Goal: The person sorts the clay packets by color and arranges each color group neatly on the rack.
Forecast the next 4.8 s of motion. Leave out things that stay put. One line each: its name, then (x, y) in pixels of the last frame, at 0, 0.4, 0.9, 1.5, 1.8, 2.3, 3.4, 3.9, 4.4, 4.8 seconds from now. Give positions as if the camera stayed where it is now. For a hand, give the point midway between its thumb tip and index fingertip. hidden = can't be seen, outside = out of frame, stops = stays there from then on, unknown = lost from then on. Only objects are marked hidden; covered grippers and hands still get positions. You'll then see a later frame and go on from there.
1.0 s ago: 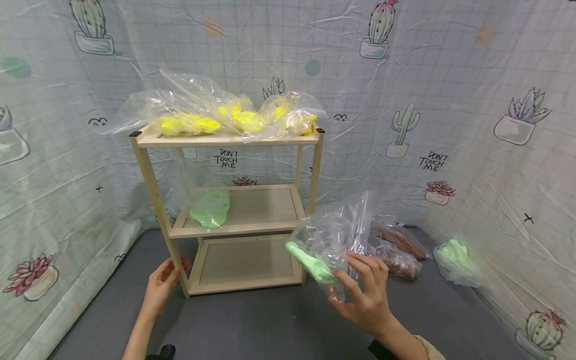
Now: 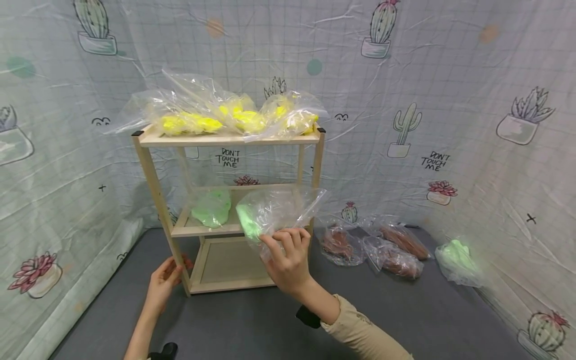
green clay packet: (257, 217) (246, 211) (245, 203) (243, 198) stops
right hand: (264, 242) (251, 229) (241, 226) (237, 225) (239, 227) (265, 241) (359, 270) (417, 263) (448, 260) (454, 266)

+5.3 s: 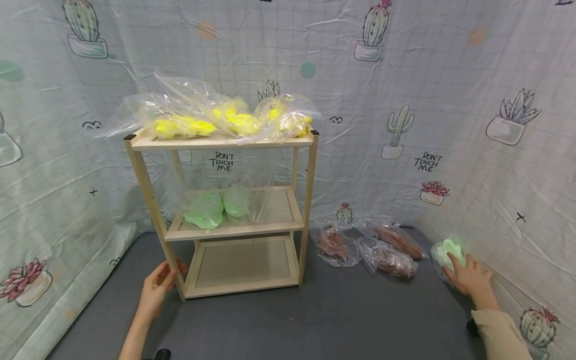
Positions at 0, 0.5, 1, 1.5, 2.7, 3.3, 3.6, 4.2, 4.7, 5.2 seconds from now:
green clay packet: (449, 256) (447, 256) (448, 259) (449, 263) (419, 267) (390, 263) (368, 259) (336, 243) (302, 216) (278, 185)
right hand: (446, 260) (443, 262) (446, 269) (450, 274) (424, 282) (397, 280) (378, 277) (348, 262) (311, 235) (277, 192)

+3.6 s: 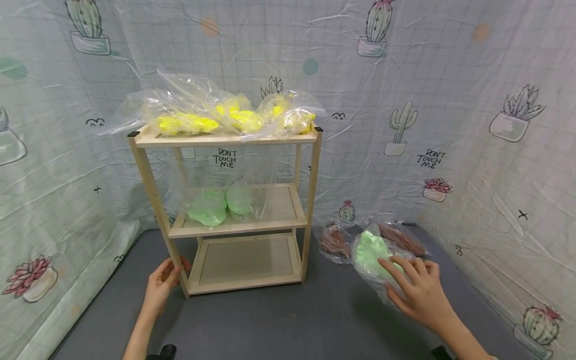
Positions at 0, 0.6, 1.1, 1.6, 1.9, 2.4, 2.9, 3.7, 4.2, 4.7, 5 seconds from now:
green clay packet: (373, 255) (343, 240) (308, 213) (283, 181) (279, 170) (277, 168) (278, 185) (278, 193) stops
right hand: (381, 274) (352, 259) (315, 232) (281, 189) (270, 178) (269, 174) (267, 189) (263, 200) (267, 212) (296, 244) (323, 252)

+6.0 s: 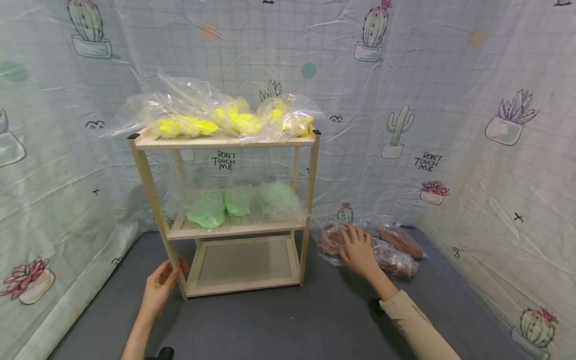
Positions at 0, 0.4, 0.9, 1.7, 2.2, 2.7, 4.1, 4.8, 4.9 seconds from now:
brown clay packet: (334, 243) (334, 243) (333, 242) (332, 241) (333, 243) (336, 246) (352, 276) (297, 293) (289, 291)
right hand: (338, 238) (330, 247) (327, 252) (328, 250) (329, 250) (332, 254) (354, 293) (315, 310) (307, 309)

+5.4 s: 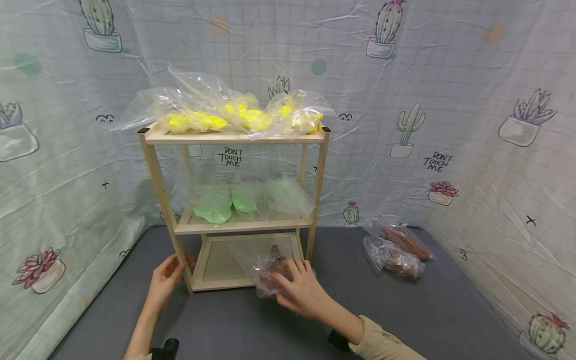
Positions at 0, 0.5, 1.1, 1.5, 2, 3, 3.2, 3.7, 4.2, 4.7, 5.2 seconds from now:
brown clay packet: (271, 273) (253, 259) (244, 260) (245, 264) (245, 264) (236, 262) (230, 261) (223, 259) stops
right hand: (273, 286) (247, 266) (235, 267) (245, 274) (250, 280) (240, 289) (233, 288) (222, 286) (230, 288) (268, 285) (335, 283)

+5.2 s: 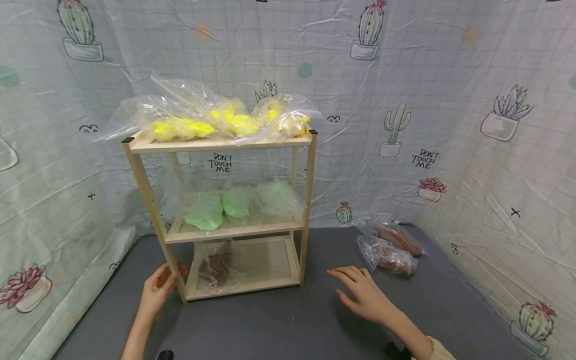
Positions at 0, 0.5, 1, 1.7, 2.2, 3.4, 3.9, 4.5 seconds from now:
brown clay packet: (389, 257) (389, 257) (389, 257) (389, 257) (386, 258) (386, 271) (382, 275) (365, 292)
right hand: (330, 284) (387, 268) (400, 264) (397, 266) (397, 270) (397, 279) (391, 286) (379, 303)

